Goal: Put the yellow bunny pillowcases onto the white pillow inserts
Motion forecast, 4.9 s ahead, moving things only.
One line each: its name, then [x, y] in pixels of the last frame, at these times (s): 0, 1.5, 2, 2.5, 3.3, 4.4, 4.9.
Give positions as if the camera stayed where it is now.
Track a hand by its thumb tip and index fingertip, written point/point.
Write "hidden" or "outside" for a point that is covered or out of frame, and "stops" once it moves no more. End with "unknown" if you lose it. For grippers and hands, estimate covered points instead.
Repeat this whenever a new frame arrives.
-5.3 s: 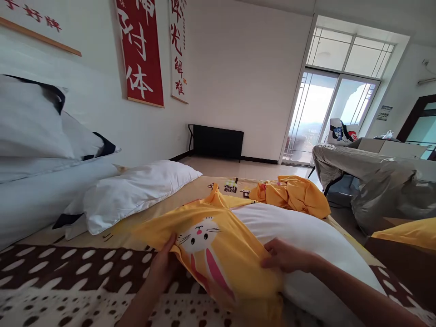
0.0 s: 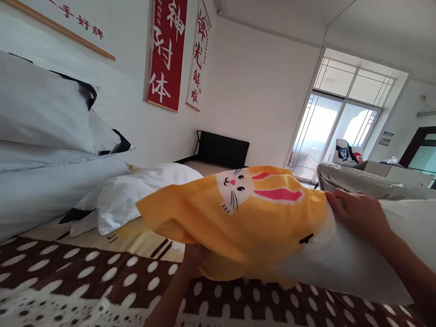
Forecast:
yellow bunny pillowcase: [235, 218] [249, 231] [251, 247] [255, 253] [244, 250] [254, 258] [248, 244]
white pillow insert: [354, 254] [347, 255] [348, 262] [352, 271] [351, 270] [354, 272] [346, 259]
right hand: [325, 195]/[334, 206] [266, 184]/[264, 191] [236, 211]/[235, 210] [220, 225]/[216, 228] [232, 209]/[229, 217] [230, 232]/[213, 238] [234, 203]/[229, 211]

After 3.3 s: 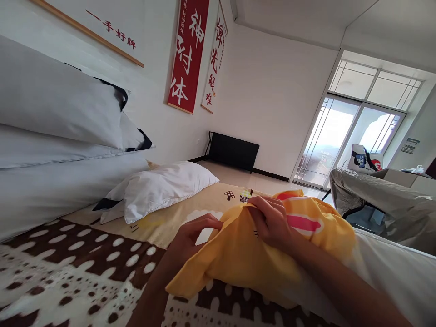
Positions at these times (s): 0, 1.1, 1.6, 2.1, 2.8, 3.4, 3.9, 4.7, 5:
yellow bunny pillowcase: [262, 247] [272, 256] [264, 243] [264, 242] [264, 244] [269, 249] stops
white pillow insert: [378, 277] [382, 280] [373, 267] [375, 270] [377, 273] [374, 273] stops
left hand: [222, 238]/[224, 236] [220, 227]/[214, 224] [219, 234]/[215, 229] [209, 225]/[208, 231] [212, 220]/[206, 226] [215, 227]/[210, 229] [211, 226]/[207, 224] unknown
right hand: [252, 207]/[248, 214] [248, 229]/[234, 233] [252, 202]/[247, 209] [246, 205]/[255, 210] [260, 200]/[256, 189] [238, 199]/[244, 212] [233, 204]/[234, 212] [237, 210]/[232, 216] [232, 210]/[229, 210]

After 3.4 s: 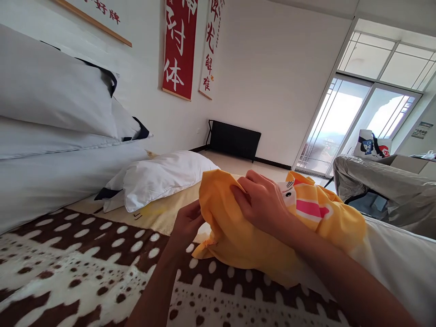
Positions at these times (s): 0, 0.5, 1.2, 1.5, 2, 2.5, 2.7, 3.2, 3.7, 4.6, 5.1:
yellow bunny pillowcase: [269, 238] [271, 237] [269, 239] [269, 239] [268, 244] [264, 242] [262, 241] [257, 241] [258, 244] [268, 246] [265, 243]
white pillow insert: [385, 265] [386, 263] [385, 265] [383, 264] [388, 274] [395, 278] [403, 285] [408, 297] [410, 304] [403, 296] [409, 296]
right hand: [236, 188]/[243, 201] [230, 192]/[232, 201] [235, 199]/[230, 205] [229, 199]/[226, 199] [224, 205]/[221, 205] [229, 206]/[225, 207] [232, 205]/[226, 205] [226, 203]/[220, 204] [225, 202]/[219, 202] [226, 205]/[219, 209] [221, 198]/[212, 201]

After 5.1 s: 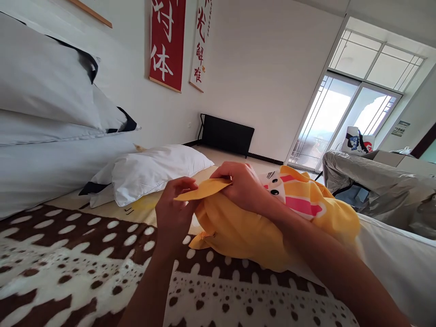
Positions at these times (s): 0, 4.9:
yellow bunny pillowcase: [262, 227] [206, 228]
white pillow insert: [385, 259] [358, 260]
right hand: [219, 187]/[211, 189] [368, 183]/[353, 170]

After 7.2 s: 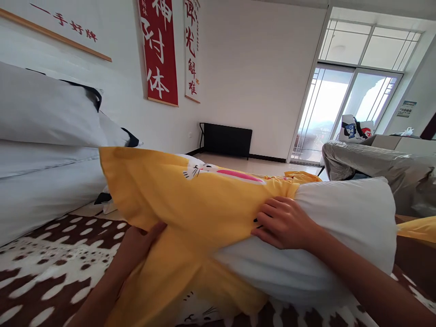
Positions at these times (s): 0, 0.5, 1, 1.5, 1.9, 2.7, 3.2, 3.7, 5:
yellow bunny pillowcase: [191, 223] [199, 220] [198, 228] [194, 218] [193, 219] [196, 231] [194, 234] [191, 231] [187, 220]
white pillow insert: [313, 250] [291, 219] [290, 218] [300, 193] [293, 214] [293, 232] [289, 237] [290, 239] [294, 231]
left hand: [169, 219]/[163, 230] [222, 233]/[230, 222] [275, 247]/[269, 237] [261, 214]/[254, 226] [266, 213]/[258, 222] [272, 245]/[258, 249] [251, 235]/[248, 236] [250, 246]/[245, 236] [249, 231]/[238, 235]
right hand: [254, 228]/[266, 225] [261, 243]/[252, 220] [286, 241]/[272, 231] [260, 201]/[245, 200] [266, 225]/[258, 224] [266, 253]/[269, 256] [255, 277]/[260, 271] [258, 265]/[266, 271] [289, 184]/[296, 198]

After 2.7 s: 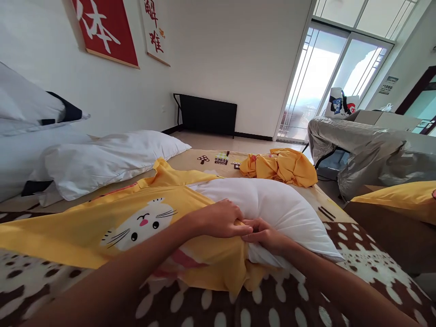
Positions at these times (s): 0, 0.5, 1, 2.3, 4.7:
yellow bunny pillowcase: [150, 225] [150, 228] [146, 225] [133, 214] [229, 169]
white pillow insert: [272, 213] [269, 218] [269, 220] [274, 214] [212, 217]
left hand: [249, 230]/[233, 235] [227, 220]/[223, 222] [225, 233]/[220, 222] [221, 219]/[209, 223] [195, 186]/[196, 192]
right hand: [242, 240]/[246, 240] [229, 266]/[236, 256] [233, 252]/[243, 255] [269, 161]/[277, 178] [266, 195]/[268, 197]

